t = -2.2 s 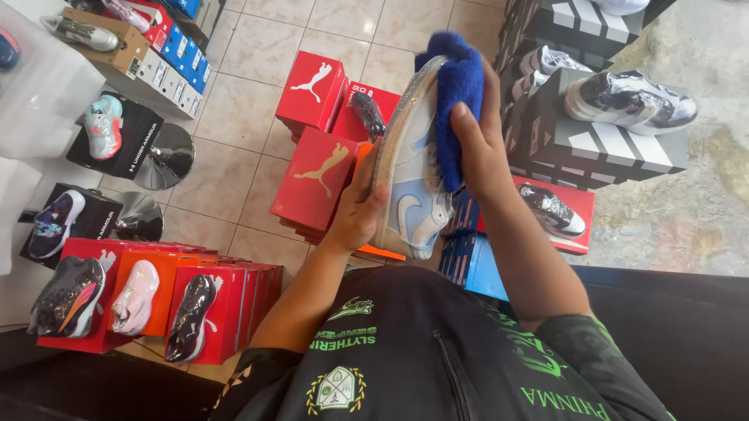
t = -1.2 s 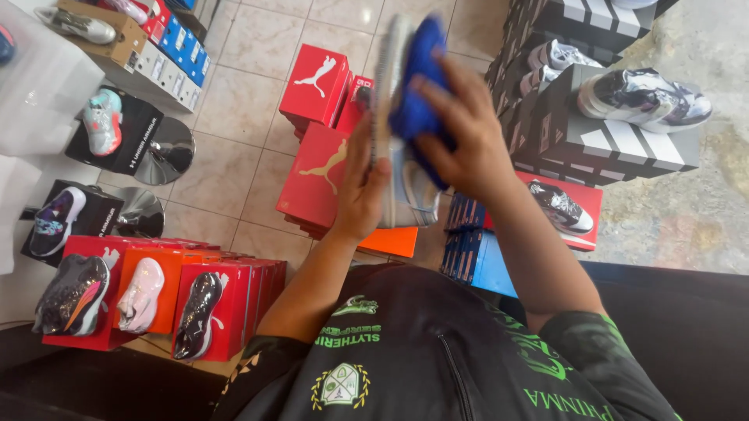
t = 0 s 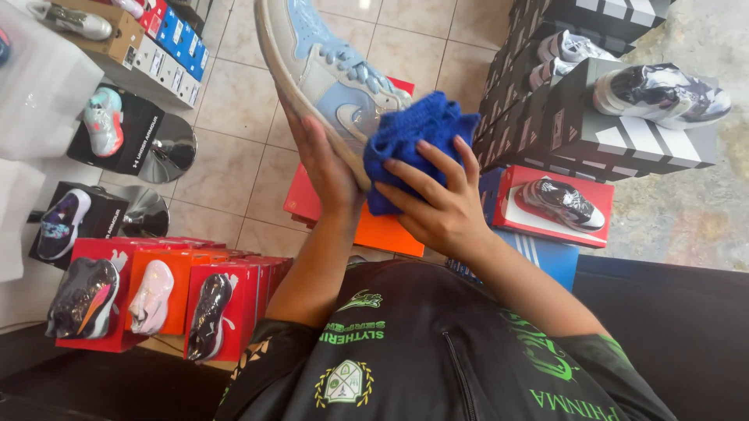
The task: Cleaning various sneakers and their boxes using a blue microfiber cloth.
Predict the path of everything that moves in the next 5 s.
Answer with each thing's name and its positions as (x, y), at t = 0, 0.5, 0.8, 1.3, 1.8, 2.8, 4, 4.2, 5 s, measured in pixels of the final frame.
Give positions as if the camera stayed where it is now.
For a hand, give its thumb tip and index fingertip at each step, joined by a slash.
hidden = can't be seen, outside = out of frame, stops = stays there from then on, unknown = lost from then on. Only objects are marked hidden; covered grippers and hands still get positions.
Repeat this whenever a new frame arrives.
light blue and grey Nike sneaker: (334, 88) (377, 97) (365, 124) (373, 139) (414, 157) (398, 132) (416, 163) (419, 188) (389, 201)
blue microfiber cloth: (415, 143) (492, 155) (423, 208) (425, 176) (469, 106) (441, 142) (458, 177) (471, 130) (422, 142)
left hand: (307, 115)/(278, 87) (324, 133)/(340, 100) (327, 124)/(385, 124) (340, 135)/(379, 124) (410, 169)/(396, 160) (379, 144)/(367, 124) (426, 194)/(403, 118) (419, 208)/(417, 136) (380, 193)/(407, 153)
right hand: (400, 202)/(377, 188) (442, 222)/(521, 164) (411, 180)/(404, 159) (420, 218)/(432, 140) (445, 139)/(509, 58) (433, 191)/(463, 110) (458, 186)/(471, 164) (463, 161)/(468, 130) (415, 208)/(415, 153)

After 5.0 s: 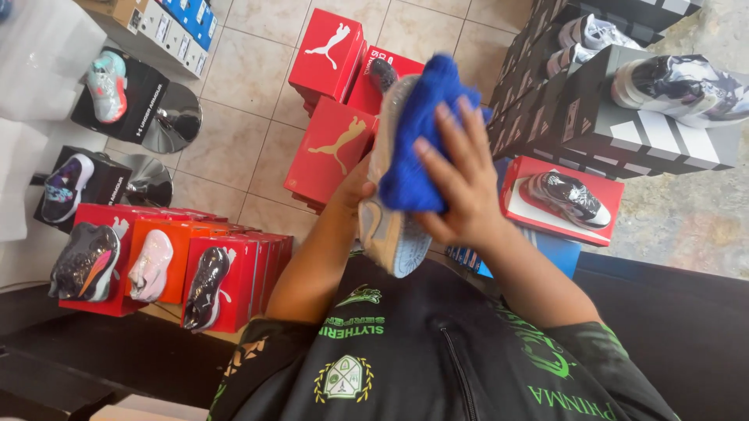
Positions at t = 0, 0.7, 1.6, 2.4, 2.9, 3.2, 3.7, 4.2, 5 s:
light blue and grey Nike sneaker: (392, 193) (399, 201) (396, 104) (497, 199) (465, 188) (454, 214) (490, 163) (555, 221) outside
blue microfiber cloth: (428, 134) (443, 115) (448, 208) (440, 236) (521, 188) (515, 173) (487, 191) (513, 316) outside
left hand: (382, 185)/(412, 144) (381, 175)/(405, 142) (390, 166)/(358, 71) (457, 206)/(457, 153) (442, 178)/(457, 159) (455, 194)/(474, 163) (463, 167)/(481, 157) (517, 181)/(554, 198) outside
right hand: (418, 204)/(421, 146) (428, 167)/(446, 89) (468, 175)/(441, 167) (506, 178)/(471, 165) (519, 192)/(534, 178) (489, 192)/(539, 156) (426, 206)/(461, 177) (455, 313)/(507, 342) outside

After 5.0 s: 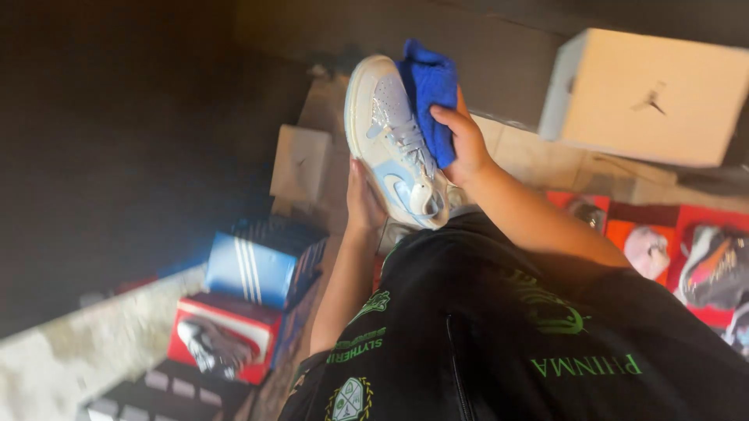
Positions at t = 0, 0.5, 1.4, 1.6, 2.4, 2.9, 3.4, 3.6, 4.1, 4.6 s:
light blue and grey Nike sneaker: (394, 143) (532, 107) (584, 114) (600, 105) (586, 142) (572, 160) stops
blue microfiber cloth: (431, 99) (566, 238) (600, 192) (600, 188) (616, 185) (563, 250) (537, 235) (540, 239) (601, 245) (587, 231)
pale Jordan shoebox with dark logo: (650, 101) (650, 101) (650, 101) (650, 101) (650, 101) (650, 101) (606, 172) (593, 177) (550, 179) (550, 179)
left hand: (354, 154)/(358, 130) (518, 91)/(516, 74) (571, 47)/(546, 64) (571, 49)/(563, 58) (538, 134)/(524, 126) (532, 147)/(524, 127) (511, 137)/(511, 124) (508, 139)/(505, 130) (520, 172)/(534, 140) (516, 173)/(526, 146)
right hand: (425, 110)/(437, 68) (614, 227)/(606, 197) (609, 194)/(624, 163) (623, 187)/(655, 153) (640, 184)/(671, 153) (585, 253)/(610, 237) (558, 236)/(583, 231) (561, 237)/(586, 228) (627, 263)/(629, 245) (614, 230)/(628, 235)

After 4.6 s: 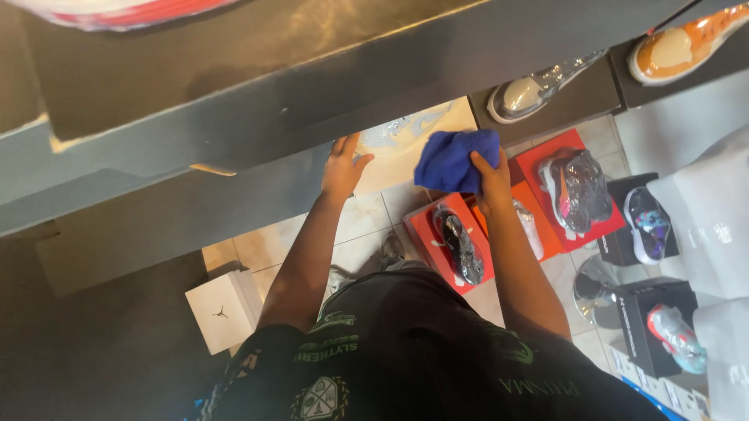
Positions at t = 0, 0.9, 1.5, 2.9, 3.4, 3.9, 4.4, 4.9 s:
blue microfiber cloth: (456, 161) (438, 159) (220, 303) (192, 345) (159, 334) (220, 339) (256, 331) (326, 302)
white Jordan shoebox with gold logo: (221, 312) (221, 312) (221, 312) (221, 312) (152, 364) (207, 376) (223, 386) (270, 314)
left hand: (371, 156)/(359, 130) (373, 167)/(357, 138) (210, 313)/(181, 301) (223, 396)/(226, 393) (164, 391)/(174, 397) (211, 412)/(220, 412) outside (231, 356)/(239, 352)
right hand: (472, 149)/(488, 138) (470, 151)/(457, 140) (223, 302)/(212, 291) (188, 359)/(186, 337) (154, 337)/(150, 335) (212, 341)/(212, 337) (243, 333)/(243, 322) (307, 309)/(326, 276)

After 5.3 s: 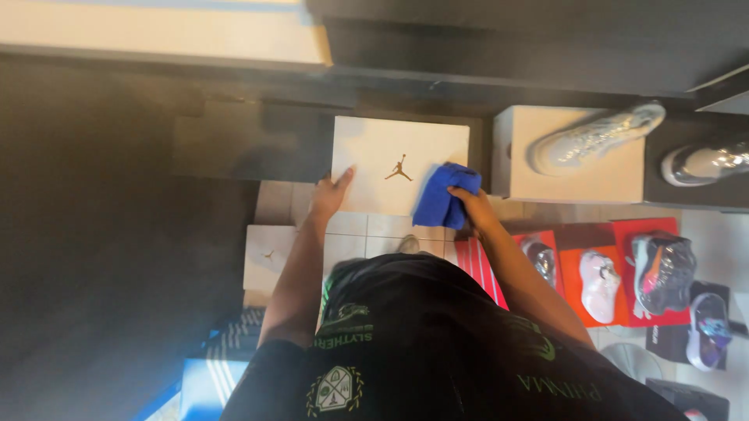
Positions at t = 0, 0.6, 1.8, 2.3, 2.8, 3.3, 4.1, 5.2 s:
blue microfiber cloth: (445, 195) (438, 174) (428, 166) (415, 169) (404, 176) (419, 193) (489, 164) (421, 137)
white Jordan shoebox with gold logo: (399, 167) (421, 191) (447, 192) (445, 189) (443, 180) (443, 181) (439, 174) (439, 160)
left hand: (351, 169)/(332, 178) (361, 178)/(357, 165) (384, 181)/(378, 167) (381, 177)/(379, 163) (367, 168)/(372, 157) (370, 170)/(376, 158) (364, 173)/(370, 156) (378, 181)/(368, 155)
right hand: (438, 182)/(452, 180) (416, 189)/(435, 158) (412, 164)/(418, 154) (396, 182)/(397, 155) (385, 196)/(386, 170) (396, 211)/(398, 183) (448, 168)/(478, 143) (392, 146)/(401, 119)

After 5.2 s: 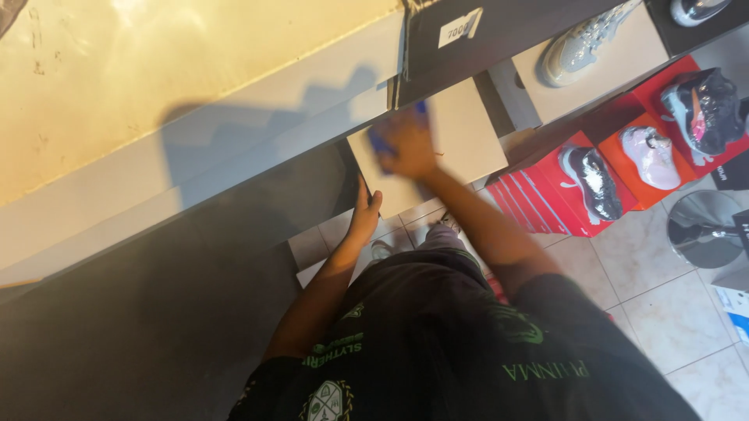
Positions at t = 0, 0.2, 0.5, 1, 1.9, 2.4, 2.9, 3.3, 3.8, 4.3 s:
blue microfiber cloth: (398, 134) (396, 140) (389, 146) (414, 139) (434, 116) (377, 124) (365, 134) (395, 129) (430, 114) (404, 128)
white Jordan shoebox with gold logo: (426, 145) (416, 154) (418, 160) (413, 165) (400, 156) (400, 162) (408, 172) (412, 174) (407, 169) (412, 176)
left hand: (377, 191)/(358, 172) (368, 197)/(349, 178) (371, 196)/(353, 177) (363, 198)/(349, 186) (350, 191)/(338, 183) (358, 194)/(341, 178) (361, 194)/(349, 176) (365, 194)/(353, 176) (360, 194)/(347, 179) (364, 199)/(351, 184)
right hand: (375, 154)/(372, 126) (380, 161)/(375, 132) (371, 170)/(367, 142) (394, 162)/(391, 135) (411, 130)/(410, 104) (375, 134)/(378, 118) (340, 126)/(361, 122) (354, 132)/(392, 129) (406, 112)/(428, 115) (370, 132)/(400, 127)

